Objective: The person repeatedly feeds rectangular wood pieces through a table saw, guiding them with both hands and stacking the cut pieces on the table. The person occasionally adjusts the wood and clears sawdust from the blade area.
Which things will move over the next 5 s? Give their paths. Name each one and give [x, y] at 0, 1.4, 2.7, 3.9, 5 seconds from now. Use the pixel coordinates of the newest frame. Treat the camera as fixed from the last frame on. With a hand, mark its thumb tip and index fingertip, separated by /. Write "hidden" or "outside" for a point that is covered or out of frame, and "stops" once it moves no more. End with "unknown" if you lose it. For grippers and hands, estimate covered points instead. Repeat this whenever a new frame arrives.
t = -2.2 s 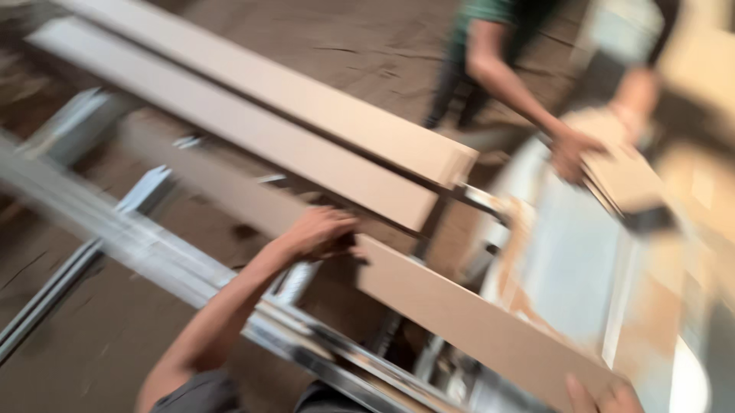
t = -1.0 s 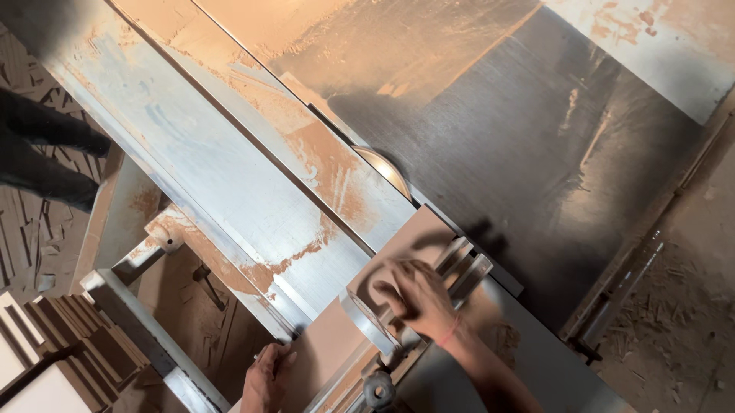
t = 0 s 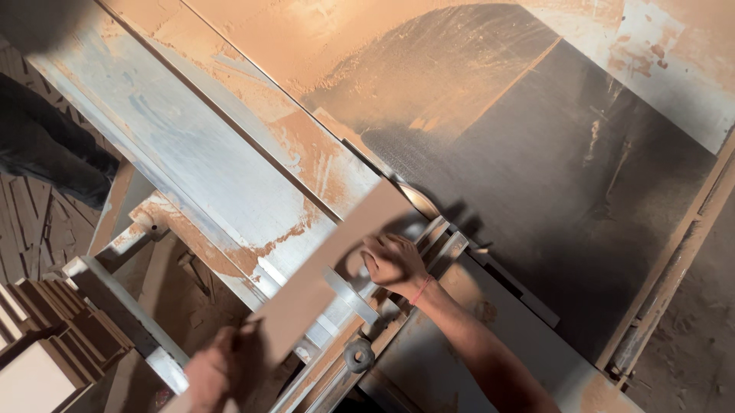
long brown MDF strip: [293, 307] [494, 155] [489, 148] [560, 110] [489, 148]
small rectangular MDF piece: hidden hidden hidden [389, 245] [279, 177]
metal sliding crosscut fence with flip stop: [385, 304] [384, 319] [395, 307] [388, 306] [385, 306]
left hand: [239, 336]/[235, 329] [384, 253]/[388, 249] [360, 260]/[360, 261] [362, 258]/[360, 247] [361, 249]/[368, 238]
right hand: [363, 251]/[364, 241] [470, 227]/[471, 232] [479, 179]/[497, 145] [526, 163]/[552, 161] [521, 158]/[524, 159]

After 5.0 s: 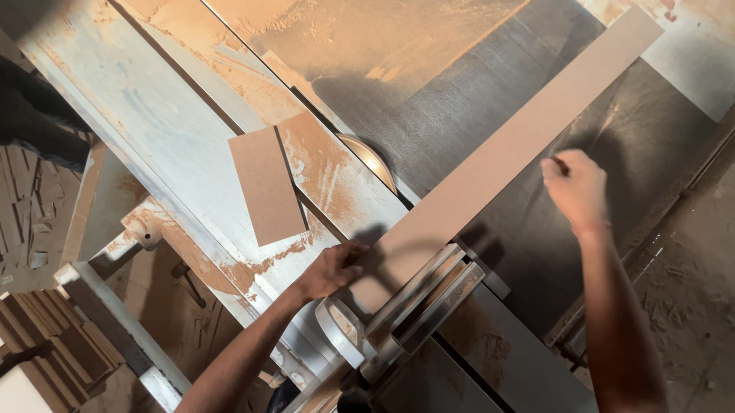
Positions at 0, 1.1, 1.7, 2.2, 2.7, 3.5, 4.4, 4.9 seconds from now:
long brown MDF strip: [508, 155] [508, 148] [574, 127] [586, 132] [548, 170] [471, 180] [474, 182] [527, 137]
small rectangular MDF piece: hidden hidden [398, 258] [390, 248] [262, 191] stops
left hand: [361, 270]/[369, 255] [361, 274]/[357, 279] [355, 272]/[358, 270] [341, 264]/[343, 247] [292, 226]/[284, 210] [353, 270]/[359, 262] [354, 272]/[352, 277] [358, 271]/[356, 273]
right hand: [545, 165]/[548, 164] [500, 180]/[520, 144] [527, 168]/[558, 168] [569, 171]/[568, 175] [532, 208]/[525, 209] [490, 177]/[515, 144] [486, 177]/[513, 141] [512, 173]/[537, 137]

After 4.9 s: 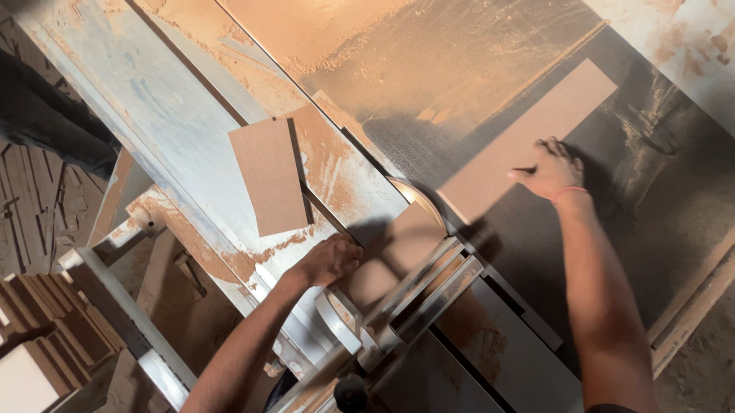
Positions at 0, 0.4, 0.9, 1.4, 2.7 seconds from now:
long brown MDF strip: [528, 141] [558, 168] [573, 159] [477, 209] [434, 213]
small rectangular MDF piece: [395, 256] [383, 250] [273, 179] [266, 173] [266, 173]
left hand: [354, 263]/[352, 265] [353, 259]/[350, 252] [257, 205]/[251, 191] [373, 232]/[375, 224] [349, 260]/[355, 258]
right hand: [512, 175]/[539, 141] [535, 181]/[566, 172] [563, 163]/[567, 170] [496, 222]/[488, 229] [487, 187]/[499, 150]

